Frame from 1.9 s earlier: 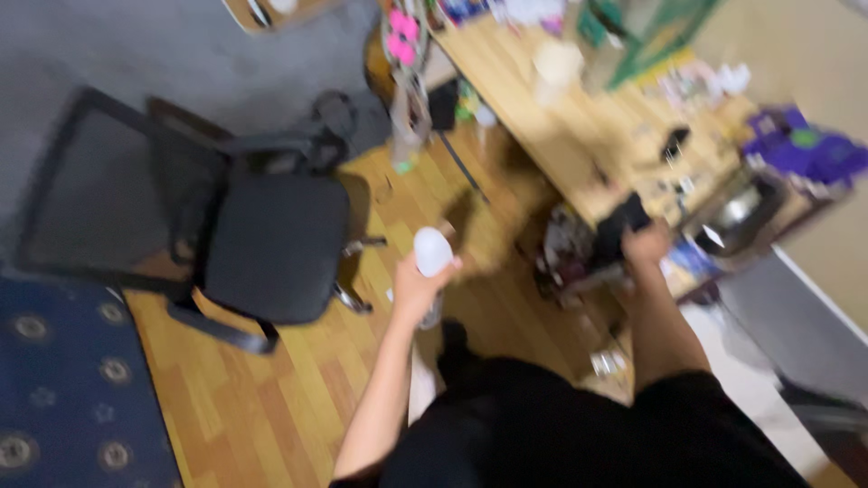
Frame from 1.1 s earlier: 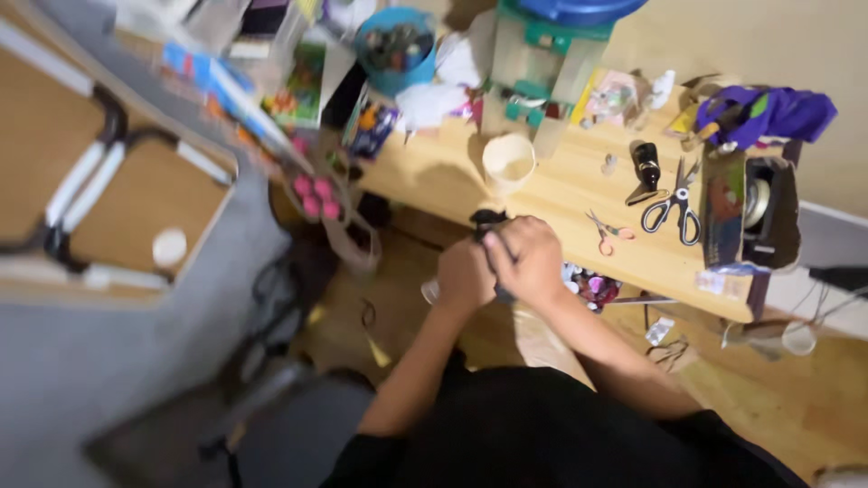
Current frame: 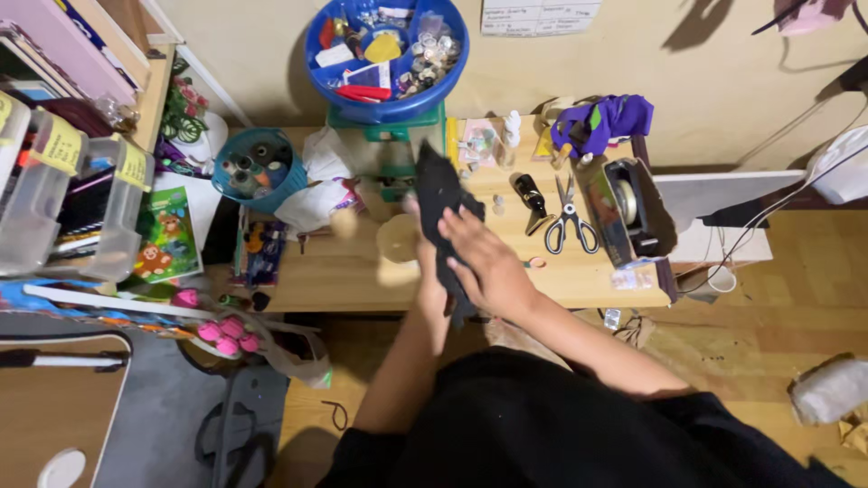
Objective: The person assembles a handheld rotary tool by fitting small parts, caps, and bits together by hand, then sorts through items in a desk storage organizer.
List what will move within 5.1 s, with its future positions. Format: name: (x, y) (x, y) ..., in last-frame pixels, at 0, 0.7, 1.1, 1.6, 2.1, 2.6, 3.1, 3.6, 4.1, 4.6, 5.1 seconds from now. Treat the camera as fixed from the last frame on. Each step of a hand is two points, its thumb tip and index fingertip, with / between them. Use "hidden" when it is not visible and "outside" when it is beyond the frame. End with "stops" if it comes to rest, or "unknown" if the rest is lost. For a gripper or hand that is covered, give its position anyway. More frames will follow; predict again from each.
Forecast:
white and rose-gold handheld device: (412, 209) (518, 203) (568, 218) (422, 218) (375, 231) (403, 241) (393, 231) stops
black cloth: (442, 210) (577, 254) (642, 209) (504, 245) (447, 263) (470, 262) (470, 262) (470, 262) (470, 262) (470, 262) (442, 168)
black and gold handheld device: (530, 198) (530, 198) (530, 198) (530, 198) (530, 198) (530, 198) (530, 198) (530, 198) (541, 192) (445, 254) (414, 201)
beige plastic cup: (399, 241) (399, 241) (399, 241) (399, 241) (399, 241) (410, 270) (407, 268) (394, 237) stops
curved black device head with gold edge: (537, 222) (537, 222) (537, 222) (537, 222) (537, 222) (537, 222) (537, 222) (546, 241) (569, 201) (446, 215) (422, 158)
left hand: (407, 205)/(450, 201) (456, 172)/(491, 169) (516, 195)/(553, 197) (436, 222)/(423, 207) (390, 235)/(374, 213) (401, 263)/(401, 224) (400, 257)/(383, 229) (408, 217)/(387, 180) (476, 219)/(466, 193) (425, 237)/(449, 235) (392, 186)/(413, 182)
right hand: (458, 264)/(448, 228) (584, 236)/(575, 214) (682, 204)/(643, 203) (535, 201)/(524, 213) (446, 252)/(453, 239) (398, 248)/(399, 209) (388, 231)/(391, 200) (540, 241)/(568, 241) (576, 200)/(580, 200) (476, 231)/(488, 222) (449, 188)/(458, 185)

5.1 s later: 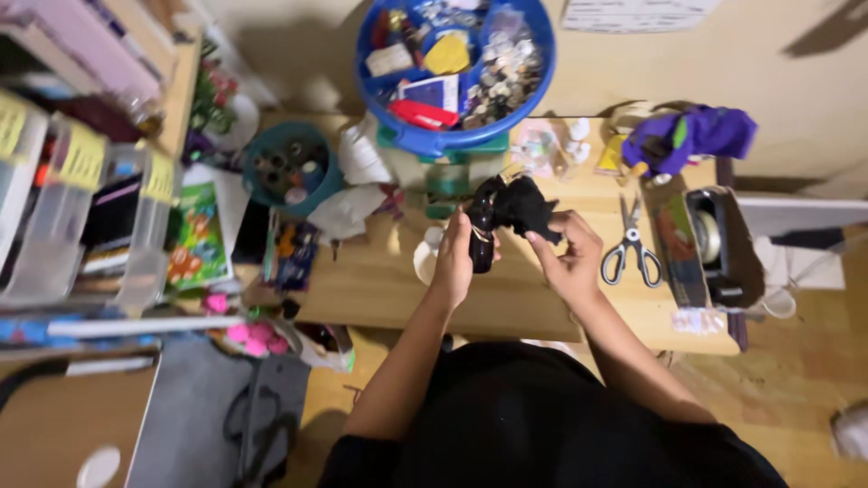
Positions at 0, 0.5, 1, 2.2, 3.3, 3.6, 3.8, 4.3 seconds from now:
black cloth: (525, 207) (554, 224) (577, 236) (532, 295) stops
black and gold handheld device: (481, 230) (528, 223) (544, 231) (570, 256) (466, 275) (462, 273) (465, 281) (466, 281)
beige plastic cup: (429, 262) (429, 262) (429, 262) (429, 262) (437, 268) (446, 270) stops
curved black device head with gold edge: (496, 184) (544, 180) (546, 175) (583, 230) (486, 266) (477, 276) stops
left hand: (461, 218)/(482, 209) (507, 203)/(545, 207) (526, 206)/(546, 200) (548, 238)/(575, 238) (443, 276)/(432, 278) (429, 286)/(420, 269) (438, 281)/(429, 271) (462, 245)/(453, 227)
right hand: (531, 232)/(541, 229) (515, 247)/(542, 241) (540, 275)/(559, 255) (563, 268)/(590, 237) (475, 269)/(481, 258) (476, 284)/(457, 263) (480, 295)/(454, 268) (530, 275)/(531, 236)

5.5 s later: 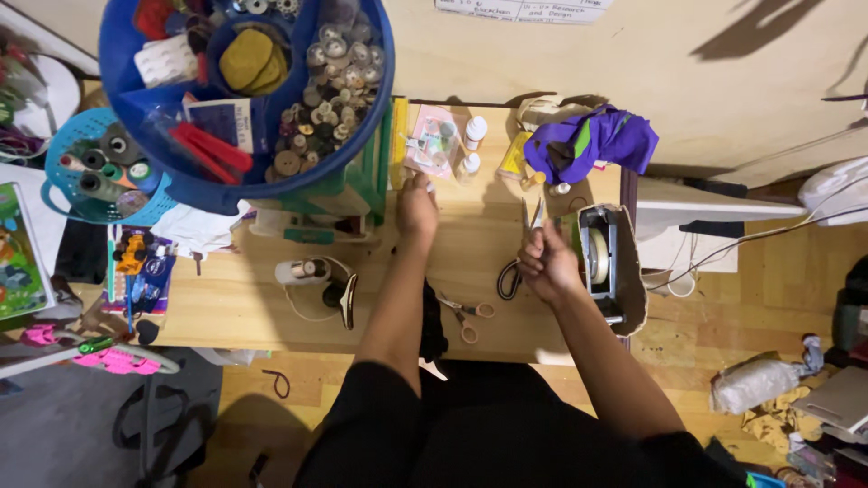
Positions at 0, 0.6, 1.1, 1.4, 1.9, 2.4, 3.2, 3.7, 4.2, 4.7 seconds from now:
black cloth: (431, 323) (431, 323) (431, 323) (431, 323) (431, 323) (431, 323) (431, 323) (425, 325) (402, 313) (403, 301)
beige plastic cup: (316, 293) (316, 293) (316, 293) (316, 293) (316, 293) (316, 293) (316, 293) (316, 293) (317, 281) (231, 278)
small pink-handled scissors: (465, 316) (465, 316) (465, 316) (465, 316) (465, 316) (465, 316) (465, 316) (478, 291) (474, 264) (474, 264)
small silver metal parts: (423, 186) (419, 253) (381, 266) (305, 303) (309, 294) hidden hidden hidden hidden hidden
left hand: (430, 191)/(427, 180) (409, 259)/(410, 244) (344, 312)/(362, 292) (196, 290)/(204, 280) (241, 295)/(255, 283) (260, 280)/(263, 262) (425, 283)/(424, 268) (445, 316)/(435, 277) (308, 278)/(279, 277) (211, 281)/(208, 284)
right hand: (551, 222)/(542, 245) (407, 253)/(399, 237) (380, 235)/(376, 254) (304, 275)/(279, 291) (319, 280)/(311, 276) (315, 310)/(326, 276) (486, 293)/(499, 273) (472, 298)/(482, 291) (376, 265)/(369, 241) (313, 245)/(320, 234)

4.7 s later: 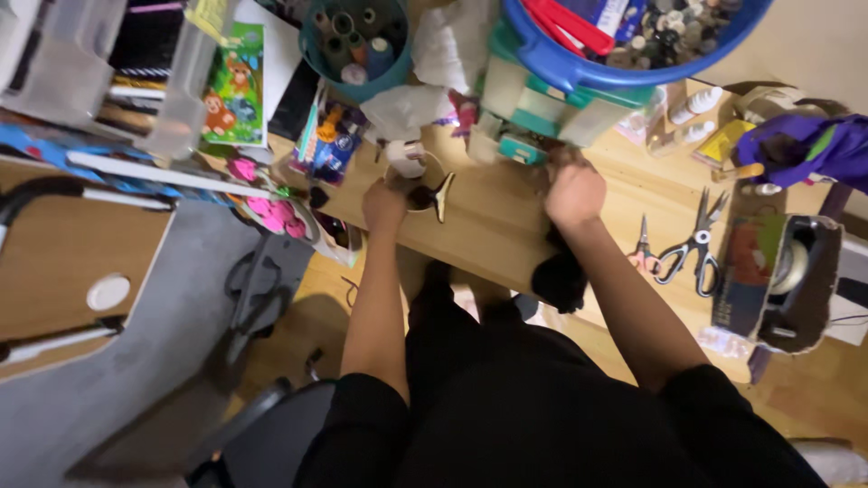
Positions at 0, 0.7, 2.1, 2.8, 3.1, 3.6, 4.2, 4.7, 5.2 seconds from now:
beige plastic cup: (418, 184) (402, 167) stops
translucent drawer with teal handle: (523, 149) (530, 149) (517, 180) (521, 181) (520, 180) (515, 181) (522, 178) (516, 175) (536, 124)
silver pen-shaped tool: hidden hidden hidden hidden hidden hidden (550, 171) (481, 130) (471, 130)
left hand: (399, 181)/(392, 184) (375, 124)/(362, 89) (534, 158)/(563, 143) (542, 154)/(558, 134) (546, 157)/(563, 130) (545, 158)/(567, 132) (546, 176)/(560, 156) (443, 116)/(440, 103) (416, 112)/(421, 112)
right hand: (536, 175)/(546, 167) (530, 171)/(544, 139) (568, 211)/(575, 204) (568, 199)/(573, 194) (563, 200)/(581, 182) (548, 189)/(558, 175) (552, 185)/(561, 168) (492, 237)/(479, 205) (510, 168)/(516, 124)

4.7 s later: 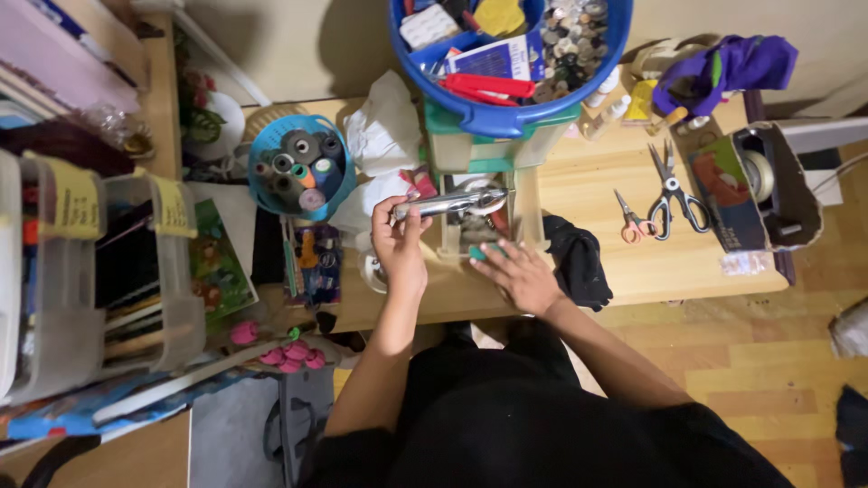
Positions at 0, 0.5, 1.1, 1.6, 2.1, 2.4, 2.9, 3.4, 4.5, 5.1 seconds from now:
translucent drawer with teal handle: (486, 217) (478, 168) (488, 180) stops
silver pen-shaped tool: (452, 203) (443, 207) (570, 218) (570, 226) (574, 227) (607, 211) (698, 182) (738, 187) (740, 193) (839, 178)
left hand: (414, 208)/(405, 199) (389, 216)/(393, 214) (514, 222)/(521, 253) (514, 217)/(512, 256) (521, 214)/(520, 249) (559, 214)/(548, 234) (664, 191)/(634, 210) (681, 184)/(672, 221) (706, 178)/(699, 215) (679, 187)/(658, 190)
right hand: (500, 281)/(475, 261) (483, 217)/(469, 180) (591, 195)/(578, 195) (577, 240)/(583, 194) (576, 242)/(579, 192) (583, 217)/(581, 209) (672, 183)/(658, 182) (732, 217)/(722, 172) (801, 134)/(786, 169) outside/(842, 160)

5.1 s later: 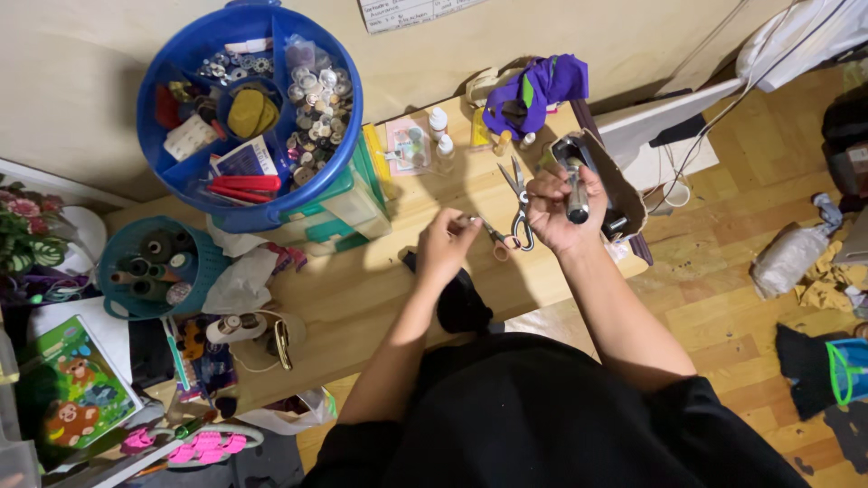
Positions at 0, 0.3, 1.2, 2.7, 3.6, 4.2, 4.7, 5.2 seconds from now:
black and gold handheld device: (274, 343) (274, 343) (274, 343) (263, 341) (293, 305) (373, 288) (385, 274) (361, 286)
silver pen-shaped tool: (575, 194) (582, 194) (473, 220) (199, 390) (237, 353) (322, 313) (341, 297) (320, 304)
small silver end cap: (465, 221) (446, 227) hidden (448, 210) (448, 210) (448, 210) (448, 210) hidden
curved black device head with gold edge: (282, 343) (282, 343) (282, 343) (268, 343) (294, 278) (387, 252) (405, 239) (413, 234)
left hand: (476, 219)/(465, 224) (453, 232)/(439, 219) (459, 250)/(424, 214) (207, 379)/(198, 376) (266, 351)/(247, 334) (350, 320)/(334, 306) (372, 301)/(343, 280) (355, 306)/(332, 285)
right hand: (589, 166)/(572, 178) (587, 164)/(568, 173) (471, 189)/(459, 216) (238, 356)/(214, 355) (256, 304)/(256, 284) (333, 282)/(337, 278) (353, 277)/(365, 270) (393, 212)/(383, 235)

